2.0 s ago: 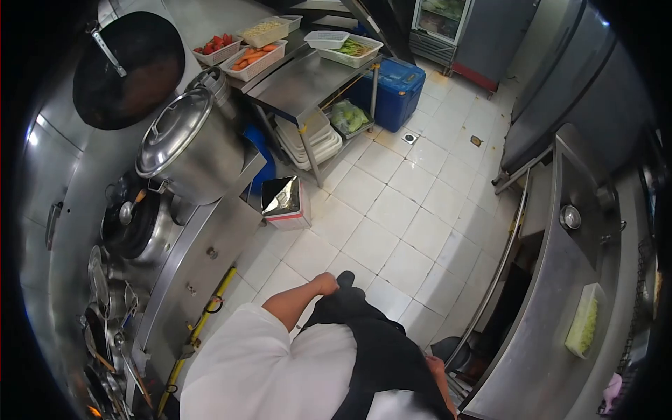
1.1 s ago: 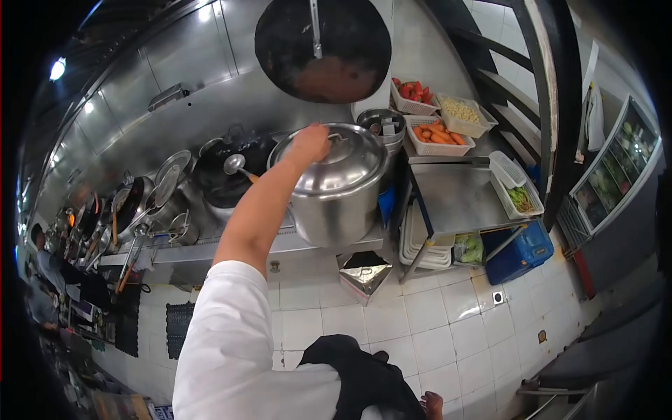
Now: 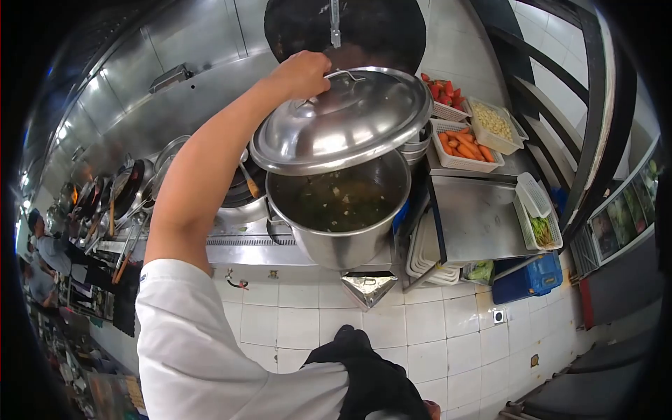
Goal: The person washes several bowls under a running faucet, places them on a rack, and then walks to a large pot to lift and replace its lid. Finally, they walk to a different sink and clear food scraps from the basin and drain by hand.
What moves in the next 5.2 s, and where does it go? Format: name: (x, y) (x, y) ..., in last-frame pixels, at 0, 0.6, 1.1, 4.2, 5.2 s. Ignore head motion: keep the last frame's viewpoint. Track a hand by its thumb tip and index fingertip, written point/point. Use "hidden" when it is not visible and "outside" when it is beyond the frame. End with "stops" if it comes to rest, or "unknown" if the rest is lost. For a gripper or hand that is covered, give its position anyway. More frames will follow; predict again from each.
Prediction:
large steel pot lid: (341, 120) (339, 177) (341, 179) hidden hidden
left hand: (324, 81)/(321, 77) (334, 143)/(333, 137) (339, 153)/(343, 143) unknown
right hand: (426, 404)/(425, 404) (407, 392)/(406, 392) (406, 402)/(405, 402) unknown

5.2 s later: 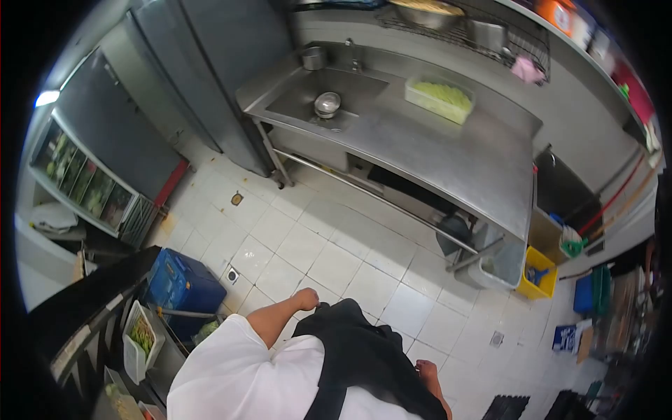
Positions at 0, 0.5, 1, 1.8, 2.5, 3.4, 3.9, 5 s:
left hand: (317, 303)/(314, 302) (287, 306)/(285, 306) (271, 310)/(268, 310) (275, 312)/(279, 312) (346, 291)/(345, 287) (370, 296)/(365, 292) (419, 267)/(412, 266) (456, 272)/(453, 272)
right hand: (417, 361)/(414, 360) (401, 335)/(402, 334) (373, 335)/(375, 334) (385, 330)/(386, 328) (411, 375)/(409, 373) (436, 379)/(432, 380) (472, 355)/(470, 351) (518, 340)/(514, 340)

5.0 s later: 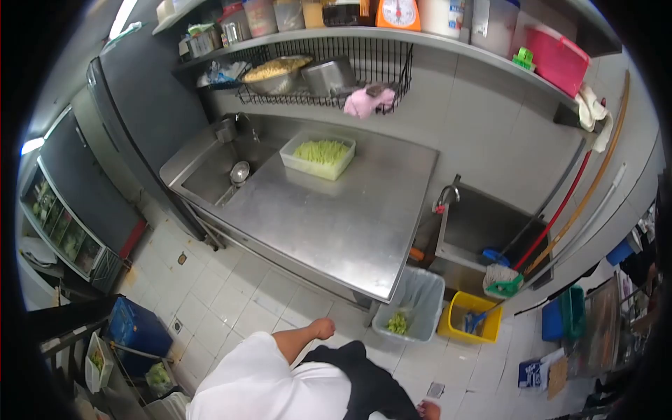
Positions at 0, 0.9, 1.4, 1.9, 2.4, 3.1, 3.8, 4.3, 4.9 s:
left hand: (330, 332)/(329, 332) (289, 328)/(290, 329) (265, 336)/(263, 338) (279, 329)/(281, 329) (350, 338)/(349, 336) (348, 348)/(347, 347) (459, 323)/(456, 322) (495, 330)/(493, 329) (422, 381)/(417, 382)
right hand: (427, 401)/(423, 400) (384, 405)/(383, 407) (361, 396)/(360, 397) (371, 404)/(370, 404) outside outside outside (522, 402)/(520, 402) (495, 365)/(493, 365)

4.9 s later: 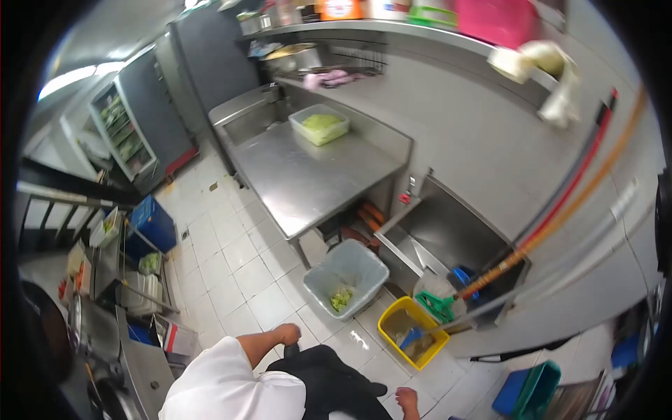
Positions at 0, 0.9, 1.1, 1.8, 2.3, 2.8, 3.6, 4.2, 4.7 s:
stack of small steel bowls: (273, 130) (273, 130) (273, 130) (273, 130) (273, 130) (273, 130) (283, 141) (294, 147) (295, 149)
left hand: (297, 338)/(294, 338) (223, 302)/(226, 302) (204, 292)/(205, 292) (188, 270)/(189, 269) (205, 151)/(206, 149) (226, 127)/(227, 119) stops
right hand: (397, 389)/(396, 388) (316, 215)/(326, 205) (302, 199)/(314, 191) (268, 160)/(278, 151) (268, 156)/(281, 148) (258, 133)/(263, 130) (285, 148)/(285, 151) (292, 155)/(290, 159) (272, 160)/(275, 163)

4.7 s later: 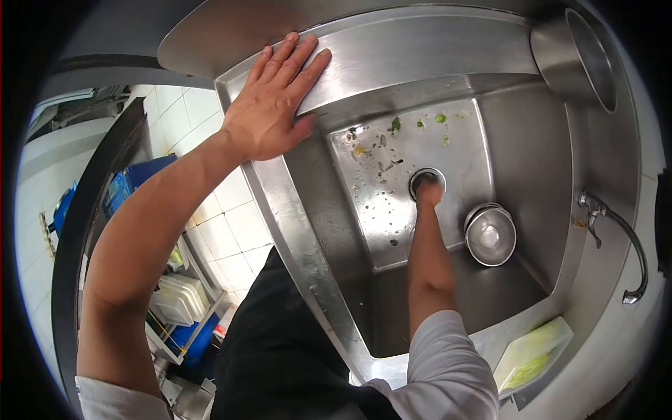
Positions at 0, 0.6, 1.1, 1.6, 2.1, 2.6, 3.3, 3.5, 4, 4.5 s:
clump of green vegetable scraps: hidden hidden (423, 181) (425, 180) (381, 178) stops
right hand: (425, 175)/(429, 180) (420, 177)/(427, 179) (421, 179)/(426, 178) (419, 179)/(422, 176) (429, 180)/(430, 175) (421, 181)/(422, 177) (426, 185)/(425, 185) (426, 184)/(424, 183) (423, 179)/(423, 179) (442, 119)/(467, 118)

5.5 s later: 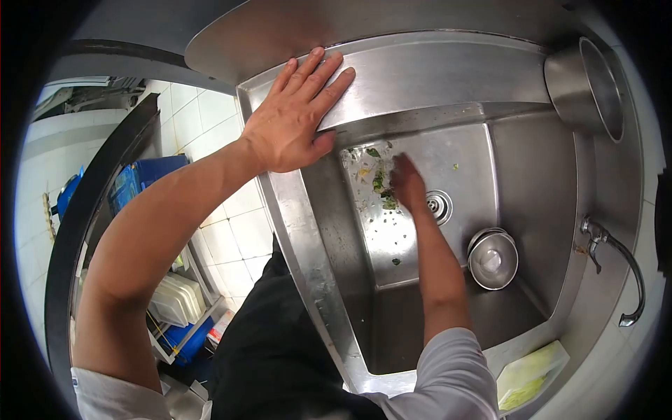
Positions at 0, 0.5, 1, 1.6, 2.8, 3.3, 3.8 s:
clump of green vegetable scraps: (384, 191) (379, 183) (378, 179) (355, 178) (363, 201) stops
right hand: (398, 170)/(409, 153) (395, 173)/(401, 158) (381, 174)/(391, 156) (360, 171)/(359, 164) (401, 269)/(406, 266) (398, 231)/(401, 226) (402, 205)/(402, 201)

